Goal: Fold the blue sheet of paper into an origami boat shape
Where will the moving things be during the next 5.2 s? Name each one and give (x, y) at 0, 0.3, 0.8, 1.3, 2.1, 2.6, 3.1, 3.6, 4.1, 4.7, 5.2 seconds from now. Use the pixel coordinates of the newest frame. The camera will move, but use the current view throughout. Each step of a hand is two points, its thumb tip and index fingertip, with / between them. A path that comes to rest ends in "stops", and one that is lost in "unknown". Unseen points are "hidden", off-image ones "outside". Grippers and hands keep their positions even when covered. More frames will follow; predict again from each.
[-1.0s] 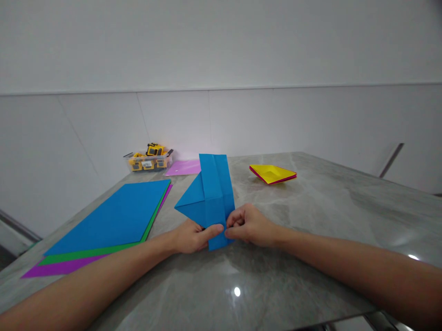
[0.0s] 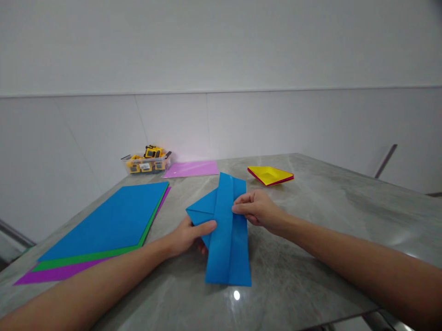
folded blue paper: (223, 227) (224, 251) (227, 256) (229, 257) (231, 261) (233, 262) (238, 264) (251, 280) (266, 277) (266, 265) (261, 253)
left hand: (215, 221)/(214, 231) (213, 218)/(215, 229) (220, 241)/(210, 244) (221, 244)/(211, 248) (227, 231)/(211, 243) (225, 233)/(207, 240) (228, 232)/(210, 241) (226, 218)/(223, 219) (224, 222)/(222, 226) (219, 226)/(219, 233) (223, 219)/(219, 231)
right hand: (231, 210)/(238, 212) (229, 228)/(238, 231) (229, 232)/(233, 234) (229, 224)/(231, 227) (229, 218)/(229, 223) (229, 215)/(233, 220) (227, 208)/(236, 214) (221, 219)/(228, 225) (224, 226)/(224, 227) (223, 232)/(223, 231) (224, 226)/(225, 227)

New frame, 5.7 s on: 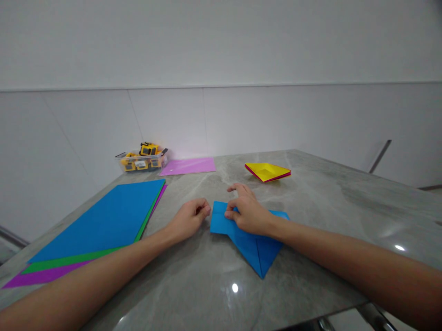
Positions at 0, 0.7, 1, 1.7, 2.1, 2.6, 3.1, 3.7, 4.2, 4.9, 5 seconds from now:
folded blue paper: (254, 239) (251, 243) (248, 239) (236, 235) (232, 235) (226, 235) (218, 224) (210, 210) (204, 201) (207, 210) (211, 213)
left hand: (214, 207)/(208, 217) (216, 221)/(215, 226) (213, 220)/(209, 226) (212, 213)/(206, 223) (209, 214)/(207, 224) (210, 215)/(211, 221) (201, 211)/(204, 217) (190, 203)/(192, 209) (183, 198)/(187, 202) (190, 200)/(193, 206) (198, 203)/(201, 208)
right hand: (226, 215)/(226, 217) (220, 221)/(221, 223) (223, 218)/(225, 221) (223, 212)/(225, 215) (217, 211)/(221, 215) (217, 209)/(221, 214) (223, 205)/(225, 209) (234, 194)/(237, 199) (253, 172)/(252, 176) (232, 198)/(234, 199) (232, 197)/(235, 200)

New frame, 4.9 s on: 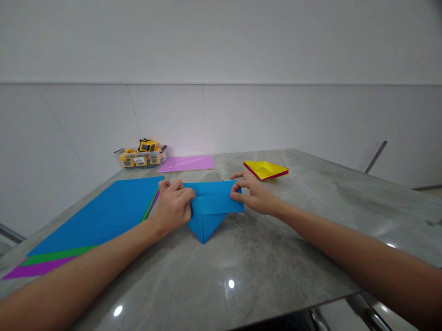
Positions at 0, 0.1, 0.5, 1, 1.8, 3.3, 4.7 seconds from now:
folded blue paper: (206, 206) (209, 210) (206, 238) (199, 242) (199, 245) (226, 197) (213, 173)
left hand: (189, 197)/(192, 202) (197, 200)/(199, 205) (218, 216)/(218, 223) (216, 223)/(211, 226) (218, 226)/(227, 223) (208, 191)/(205, 197) (185, 183)/(181, 203)
right hand: (230, 195)/(233, 196) (230, 194)/(233, 197) (226, 205)/(225, 208) (233, 214)/(233, 213) (234, 214)/(227, 210) (229, 195)/(232, 196) (240, 177)/(248, 163)

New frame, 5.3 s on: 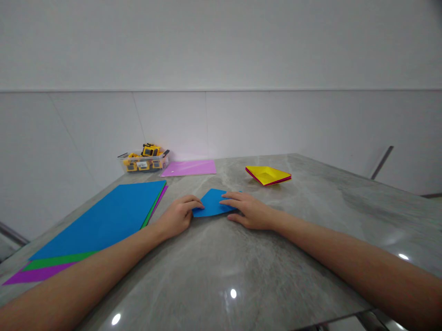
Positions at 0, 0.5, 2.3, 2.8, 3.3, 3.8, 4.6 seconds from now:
folded blue paper: (215, 204) (218, 207) (219, 218) (228, 230) (226, 232) (230, 240) (228, 249)
left hand: (189, 210)/(206, 210) (211, 225)/(216, 221) (221, 217)/(220, 219) (230, 231)/(230, 229) (227, 224)/(225, 226) (230, 236)/(230, 233) (228, 226)/(228, 231)
right hand: (230, 218)/(220, 205) (225, 222)/(221, 222) unknown

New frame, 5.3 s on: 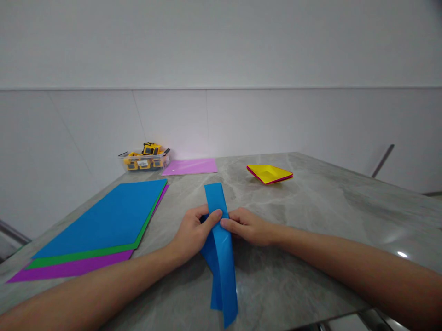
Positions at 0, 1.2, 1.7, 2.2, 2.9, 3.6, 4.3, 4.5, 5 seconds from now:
folded blue paper: (220, 249) (220, 234) (222, 260) (219, 262) (219, 263) (222, 261) (224, 260) (221, 260) (219, 266)
left hand: (225, 212)/(222, 226) (211, 202)/(207, 219) (230, 228)/(233, 240) (232, 225)/(242, 240) (229, 224)/(233, 238) (226, 219)/(222, 240) (225, 217)/(218, 239) (226, 217)/(221, 240) (229, 227)/(217, 250)
right hand: (220, 224)/(238, 234) (216, 240)/(237, 245) (226, 214)/(228, 222) (223, 217)/(225, 227) (224, 216)/(239, 238) (222, 230)/(241, 249) (222, 237)/(246, 254) (224, 231)/(243, 248) (228, 212)/(240, 229)

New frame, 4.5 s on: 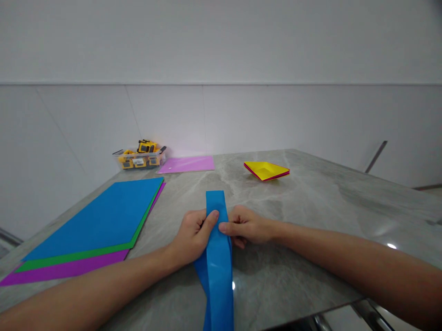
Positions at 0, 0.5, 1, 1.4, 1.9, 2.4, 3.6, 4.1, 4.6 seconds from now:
folded blue paper: (218, 257) (216, 263) (221, 255) (222, 249) (219, 243) (220, 246) (219, 245) (218, 242) (213, 223)
left hand: (222, 214)/(218, 237) (226, 224)/(214, 247) (219, 211)/(216, 231) (211, 204)/(207, 225) (205, 200)/(199, 221) (205, 199)/(198, 222) (217, 207)/(213, 215) (213, 204)/(208, 217) (202, 196)/(206, 207)
right hand: (220, 228)/(240, 244) (224, 209)/(237, 225) (215, 229)/(231, 245) (214, 228)/(234, 247) (212, 229)/(237, 250) (215, 232)/(238, 253) (213, 225)/(236, 246) (214, 233)/(238, 254) (220, 220)/(216, 209)

